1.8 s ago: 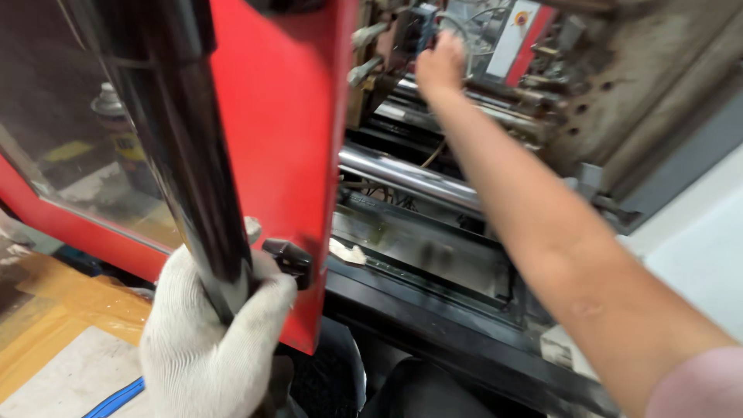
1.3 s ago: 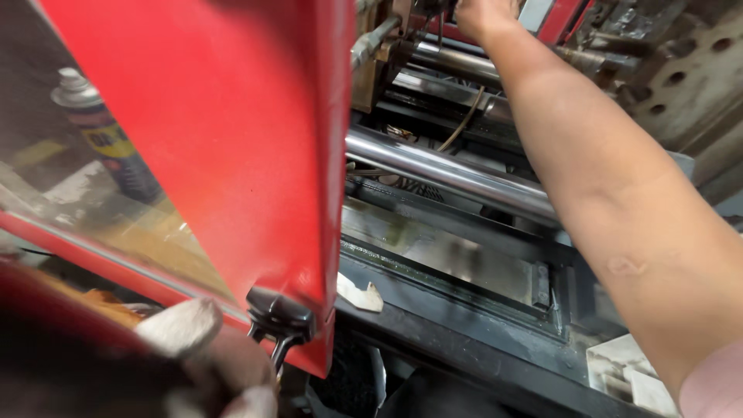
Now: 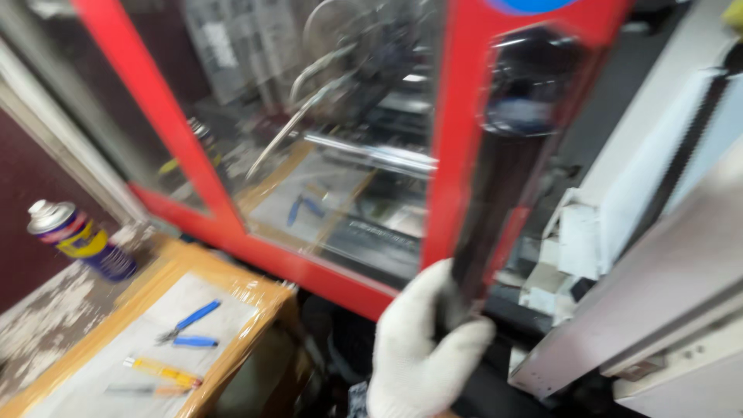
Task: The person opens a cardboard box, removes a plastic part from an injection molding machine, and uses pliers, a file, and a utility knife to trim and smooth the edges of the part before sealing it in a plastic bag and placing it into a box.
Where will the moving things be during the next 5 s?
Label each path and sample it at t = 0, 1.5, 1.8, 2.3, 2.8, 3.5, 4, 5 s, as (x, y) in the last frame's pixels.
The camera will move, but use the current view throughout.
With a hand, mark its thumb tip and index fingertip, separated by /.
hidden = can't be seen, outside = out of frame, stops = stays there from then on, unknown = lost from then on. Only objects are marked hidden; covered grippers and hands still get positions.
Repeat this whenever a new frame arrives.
red sliding machine door: (337, 145) outside stops
blue-handled cutting pliers: (189, 330) outside outside outside outside (372, 385) outside outside
left hand: (477, 329)/(465, 275) outside outside outside outside outside outside outside
right hand: (392, 396)/(392, 384) outside outside outside outside (370, 383)/(369, 388) outside outside

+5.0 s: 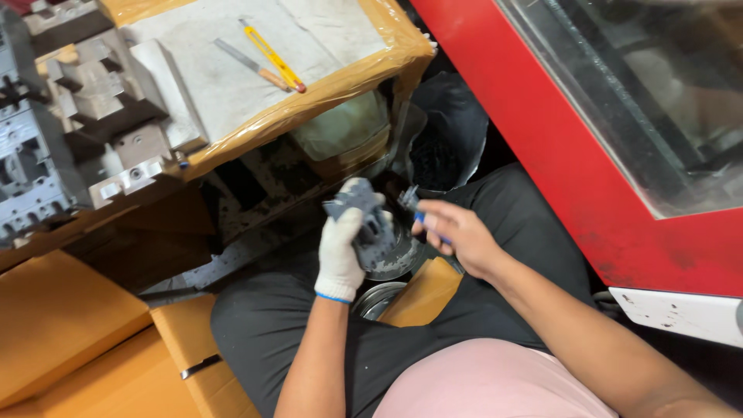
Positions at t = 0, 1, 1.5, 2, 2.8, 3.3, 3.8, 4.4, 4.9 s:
gray molded plastic part: (365, 223) hidden hidden hidden (290, 80) (287, 78) (296, 80) (306, 90) (415, 198)
blue-handled cutting pliers: (423, 216) hidden hidden hidden (333, 43) stops
small metal file with tan handle: (252, 65) hidden hidden hidden (399, 143) (357, 126) (328, 105) (397, 120) (424, 112)

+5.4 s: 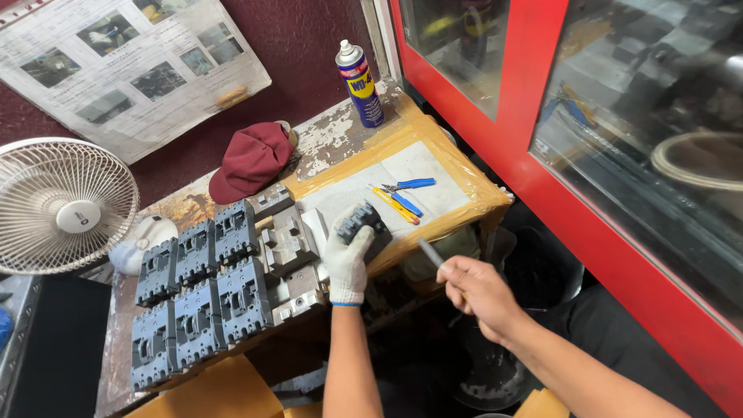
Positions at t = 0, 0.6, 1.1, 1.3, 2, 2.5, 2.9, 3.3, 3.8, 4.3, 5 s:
gray molded plastic part: (363, 229) (377, 228) (370, 225) (372, 227) (444, 354) (432, 346) (421, 337) (451, 378) (473, 388) (448, 366) (433, 361)
small metal file with tan handle: (434, 257) (395, 249) (390, 241) (407, 273) (385, 238) (367, 232) stops
yellow utility knife: (396, 206) (396, 206) (396, 206) (396, 206) (396, 206) (383, 214) (390, 210) (498, 337) (497, 347) (483, 388) (459, 395)
left hand: (370, 228)/(359, 206) (381, 232)/(369, 209) (377, 231)/(363, 209) (377, 231)/(363, 207) (452, 359)/(442, 341) (439, 353)/(430, 339) (429, 345)/(414, 330) (434, 345)/(442, 333) (434, 349)/(465, 340) (416, 344)/(442, 331) (406, 347)/(427, 331)
right hand: (448, 265)/(444, 280) (397, 254)/(401, 267) (390, 247)/(396, 264) (418, 280)/(422, 295) (405, 251)/(401, 244) (398, 227)/(393, 215) (400, 225)/(399, 207) (498, 335)/(488, 330) (479, 365)/(482, 355) (479, 407)/(477, 382) (460, 398)/(472, 398)

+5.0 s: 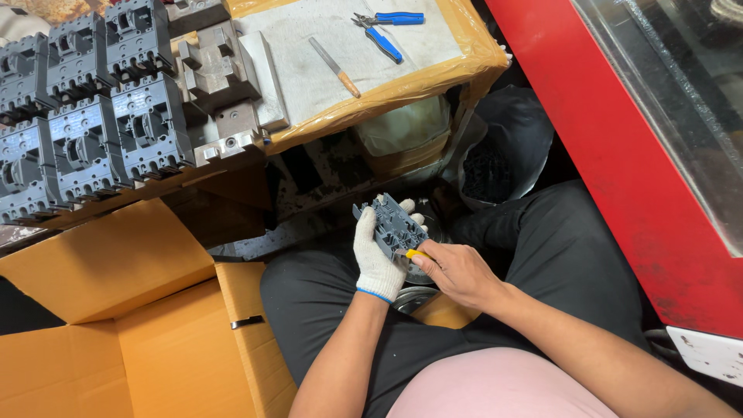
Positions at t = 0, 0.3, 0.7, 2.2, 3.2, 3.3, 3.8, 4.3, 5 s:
gray molded plastic part: (391, 226) (391, 226) (381, 223) (372, 217) (367, 216) (367, 216) (388, 217) (393, 224) (410, 251)
yellow utility knife: (416, 255) (415, 255) (397, 289) (421, 235) (428, 234) (433, 234) (414, 241) (407, 245) (462, 221)
left hand: (366, 210)/(390, 198) (366, 209)/(387, 198) (364, 208)/(374, 199) (345, 211)/(363, 191) (342, 211)/(361, 189) (345, 209)/(362, 186) (371, 220)/(372, 177) (377, 226)/(380, 180) (362, 211)/(428, 202)
right hand: (415, 258)/(426, 260) (414, 259)/(427, 262) (401, 288)/(410, 295) (425, 247)/(426, 229) (428, 239)/(423, 233) (434, 237)/(425, 232) (423, 256)/(437, 257) (419, 257)/(432, 257) (442, 252)/(440, 227)

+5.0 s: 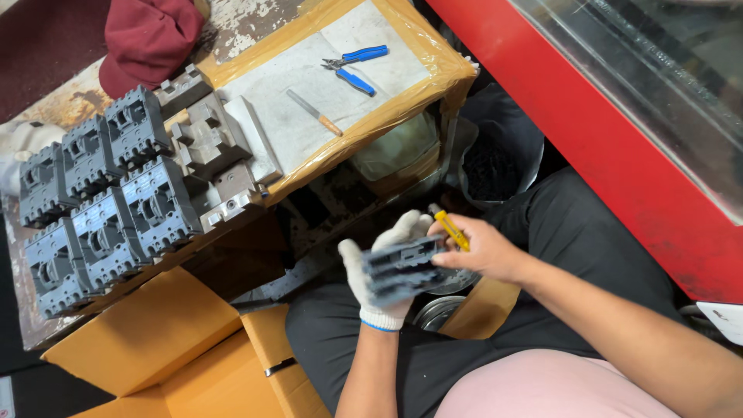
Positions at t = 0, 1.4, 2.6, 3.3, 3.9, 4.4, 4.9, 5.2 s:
gray molded plastic part: (404, 268) (377, 243) (371, 244) (380, 247) (389, 247) (382, 252) (435, 239) (424, 244)
yellow utility knife: (450, 229) (410, 291) (423, 256) (429, 261) (408, 255) (417, 259) (469, 232) (473, 226)
left hand: (348, 240)/(410, 218) (348, 232)/(364, 210) (349, 236)/(352, 209) (346, 247)/(360, 207) (368, 247)/(374, 207) (353, 243)/(367, 208) (438, 255)/(405, 228) (441, 253)/(412, 217)
right hand: (435, 263)/(431, 238) (421, 292)/(415, 287) (430, 261)/(417, 249) (438, 270)/(424, 255) (412, 267)/(427, 268) (428, 272)/(425, 256) (445, 246)/(450, 236) (451, 234)/(449, 229)

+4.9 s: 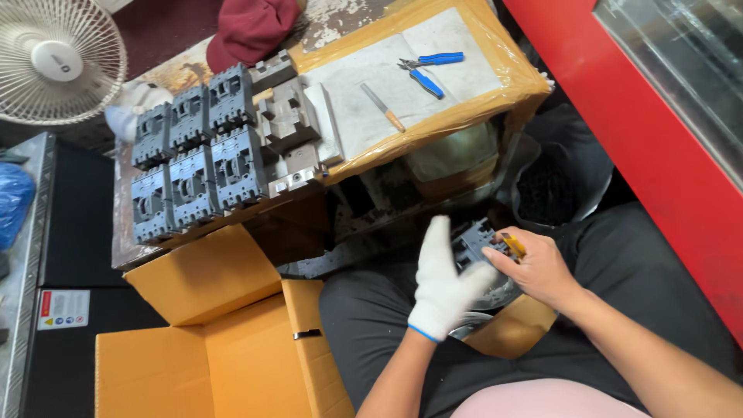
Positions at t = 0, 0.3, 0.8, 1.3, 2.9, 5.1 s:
gray molded plastic part: (476, 247) (464, 247) (260, 102) (289, 114) (270, 162) hidden
yellow utility knife: (513, 245) (519, 240) (481, 242) (473, 245) (474, 229) (379, 84)
gray molded plastic part: (231, 98) (231, 98) (231, 98) (231, 98) (229, 69) hidden
left hand: (477, 261)/(448, 230) (481, 256)/(457, 217) (285, 95)/(236, 71) (303, 110)/(281, 103) (238, 100)/(216, 91) (251, 136)/(248, 112)
right hand: (485, 254)/(492, 245) (494, 243)/(493, 239) (484, 256)/(476, 239) (481, 258)/(473, 241) (473, 246)/(467, 230) (476, 159)/(472, 154)

